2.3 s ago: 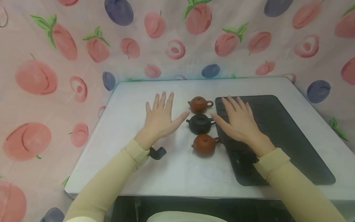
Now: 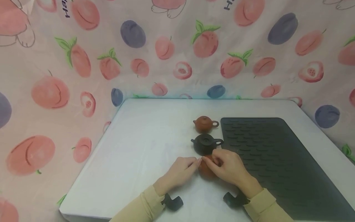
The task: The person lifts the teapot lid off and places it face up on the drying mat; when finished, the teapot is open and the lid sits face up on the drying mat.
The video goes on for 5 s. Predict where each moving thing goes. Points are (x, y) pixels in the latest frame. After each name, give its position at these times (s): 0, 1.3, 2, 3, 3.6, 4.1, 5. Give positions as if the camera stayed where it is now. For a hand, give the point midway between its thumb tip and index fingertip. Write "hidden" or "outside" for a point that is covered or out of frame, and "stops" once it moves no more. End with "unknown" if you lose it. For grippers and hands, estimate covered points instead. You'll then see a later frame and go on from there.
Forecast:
brown clay teapot lid: (207, 161) (211, 155) (230, 146) (243, 142) (279, 144) (303, 149) (304, 151)
right hand: (212, 162) (216, 152) (230, 138) (234, 139) (272, 142) (301, 145) (307, 148)

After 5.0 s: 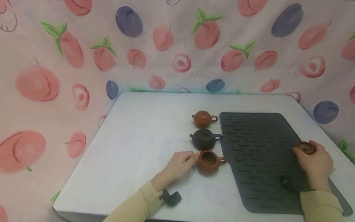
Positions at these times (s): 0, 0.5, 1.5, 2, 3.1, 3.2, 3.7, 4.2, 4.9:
left hand: (197, 159) (197, 159) (197, 160) (196, 158) (192, 137) stops
right hand: (306, 144) (304, 144) (305, 144) (310, 142) (219, 132) (214, 133) (206, 135) stops

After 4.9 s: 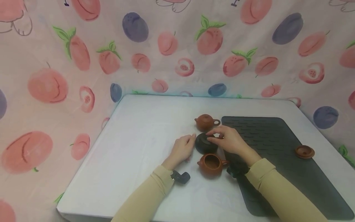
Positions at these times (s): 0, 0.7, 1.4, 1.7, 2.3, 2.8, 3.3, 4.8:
black teapot lid: (206, 139) (206, 139) (207, 138) (210, 136) (223, 134) (229, 134) (230, 136) (238, 135)
right hand: (209, 138) (209, 137) (212, 134) (215, 134) (226, 131) (231, 133) (232, 134) (235, 134)

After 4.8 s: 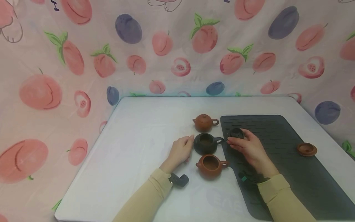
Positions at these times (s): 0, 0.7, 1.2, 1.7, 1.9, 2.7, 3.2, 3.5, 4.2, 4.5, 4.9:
black teapot lid: (236, 134) (243, 131) (251, 130) (259, 134) (262, 136) (264, 140) stops
right hand: (233, 133) (241, 128) (250, 128) (256, 131) (259, 134) (263, 139) stops

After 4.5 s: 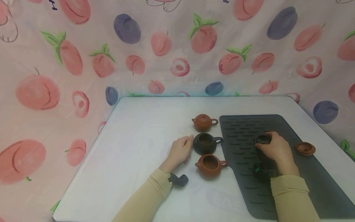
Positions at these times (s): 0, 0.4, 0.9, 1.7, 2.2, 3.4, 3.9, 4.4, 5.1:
left hand: (193, 142) (192, 142) (192, 141) (192, 139) (191, 138) (191, 138) (190, 137) (191, 132) (192, 125)
right hand: (263, 139) (263, 139) (263, 133) (259, 130) (254, 129) (250, 130) (247, 129) (239, 128) (224, 120)

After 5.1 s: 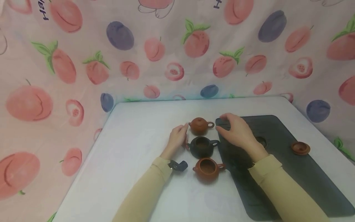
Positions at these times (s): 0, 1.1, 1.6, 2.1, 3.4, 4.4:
right hand: (220, 122) (202, 118) (199, 119) (198, 119) (198, 119) (203, 119)

